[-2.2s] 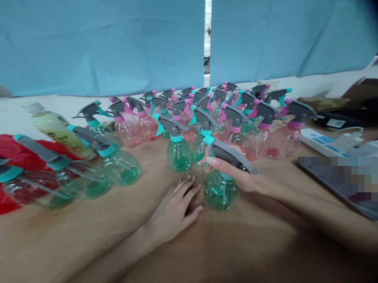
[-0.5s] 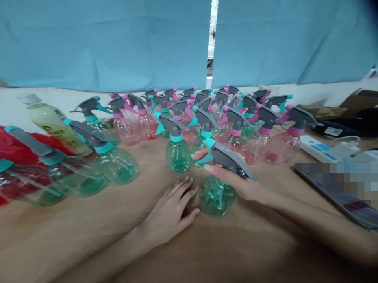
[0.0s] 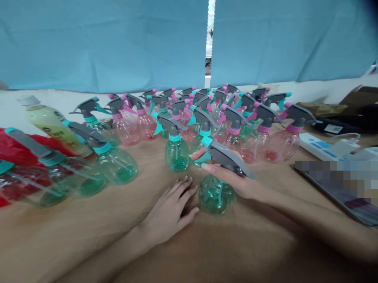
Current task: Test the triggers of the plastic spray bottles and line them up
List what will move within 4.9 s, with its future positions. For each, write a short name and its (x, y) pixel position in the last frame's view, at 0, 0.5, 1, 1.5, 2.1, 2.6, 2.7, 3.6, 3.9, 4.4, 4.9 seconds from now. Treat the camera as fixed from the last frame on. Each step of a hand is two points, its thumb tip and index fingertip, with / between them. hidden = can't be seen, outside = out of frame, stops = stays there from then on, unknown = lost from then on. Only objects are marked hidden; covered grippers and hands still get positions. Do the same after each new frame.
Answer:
green spray bottle with grey and teal trigger: (218, 186) (219, 185) (217, 185) (180, 194) (142, 181) (148, 159) (148, 158) (147, 155) stops
green spray bottle with grey and teal trigger: (177, 149) (177, 149) (177, 149) (177, 149) (177, 149) (177, 149) (177, 149) (173, 151) (178, 166) (224, 206) (224, 195)
left hand: (197, 209)/(198, 190) (197, 208)/(198, 189) (196, 207)/(198, 186) (183, 223)/(164, 184) (153, 199)/(133, 177) (140, 210)/(135, 190) (141, 210)/(137, 190) (151, 203)/(151, 187) (175, 203)/(163, 179) (228, 226)/(215, 183) (228, 222)/(217, 180)
right hand: (203, 169)/(198, 161) (203, 164)/(209, 173) (202, 167)/(197, 161) (152, 178)/(153, 161) (116, 190)/(132, 162) (136, 160)/(146, 148) (135, 159)/(145, 147) (164, 153)/(180, 137) (166, 169)/(187, 150) (207, 210)/(201, 167) unknown

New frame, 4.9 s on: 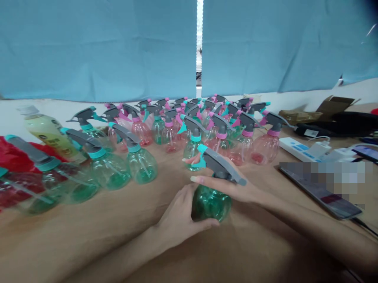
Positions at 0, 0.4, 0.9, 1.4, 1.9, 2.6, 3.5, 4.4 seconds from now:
green spray bottle with grey and teal trigger: (211, 195) (209, 182) stops
left hand: (216, 221)/(206, 182) (197, 211)/(194, 186) stops

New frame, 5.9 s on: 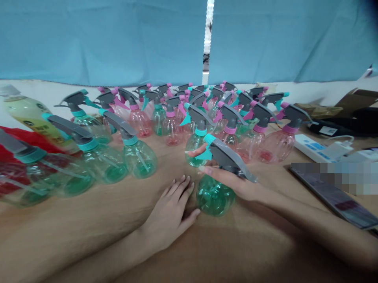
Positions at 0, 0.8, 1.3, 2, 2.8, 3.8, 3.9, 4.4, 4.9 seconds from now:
right hand: (201, 170)/(192, 154) (202, 169)/(200, 166) (205, 165)/(211, 173) (204, 168)/(199, 159) (204, 167)/(199, 160) (204, 170)/(196, 156) (205, 171)/(196, 160) (206, 172)/(214, 174) (204, 173)/(193, 158)

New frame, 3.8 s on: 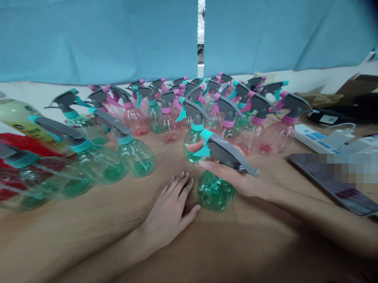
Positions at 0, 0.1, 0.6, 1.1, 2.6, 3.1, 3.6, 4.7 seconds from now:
right hand: (201, 166)/(193, 152) (201, 167)/(192, 157) (203, 168)/(211, 170) (200, 170)/(189, 154) (201, 168)/(190, 152) (201, 169)/(195, 157) (203, 164)/(206, 169) (224, 210)/(229, 160)

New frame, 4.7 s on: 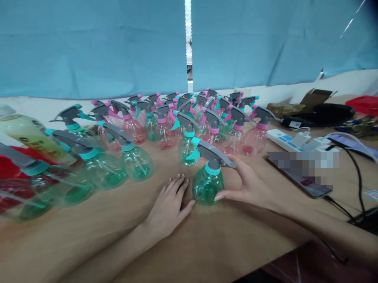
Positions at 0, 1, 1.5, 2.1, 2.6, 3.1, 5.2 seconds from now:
green spray bottle with grey and teal trigger: (209, 178) (174, 168) (163, 153) stops
green spray bottle with grey and teal trigger: (189, 145) (189, 145) (189, 145) (189, 145) (189, 145) (189, 145) (209, 166)
left hand: (193, 201)/(188, 181) (167, 209)/(166, 192) (164, 212)/(164, 194) (164, 209)/(164, 192) (172, 198)/(172, 186) (178, 193)/(184, 185) (195, 197)/(193, 174)
right hand: (213, 198)/(215, 159) (165, 179)/(177, 154) (153, 159)/(164, 137) (193, 159)/(196, 151) (188, 145)/(194, 133) (184, 142)/(191, 132) (203, 156)/(196, 155)

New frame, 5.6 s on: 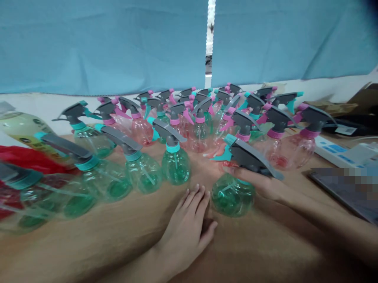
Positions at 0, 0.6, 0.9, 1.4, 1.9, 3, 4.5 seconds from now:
right hand: (224, 169)/(226, 174) (222, 165)/(214, 166) (223, 164)/(217, 166) (224, 160)/(226, 167) (224, 164)/(225, 168) (224, 164)/(218, 162) (224, 162)/(224, 165)

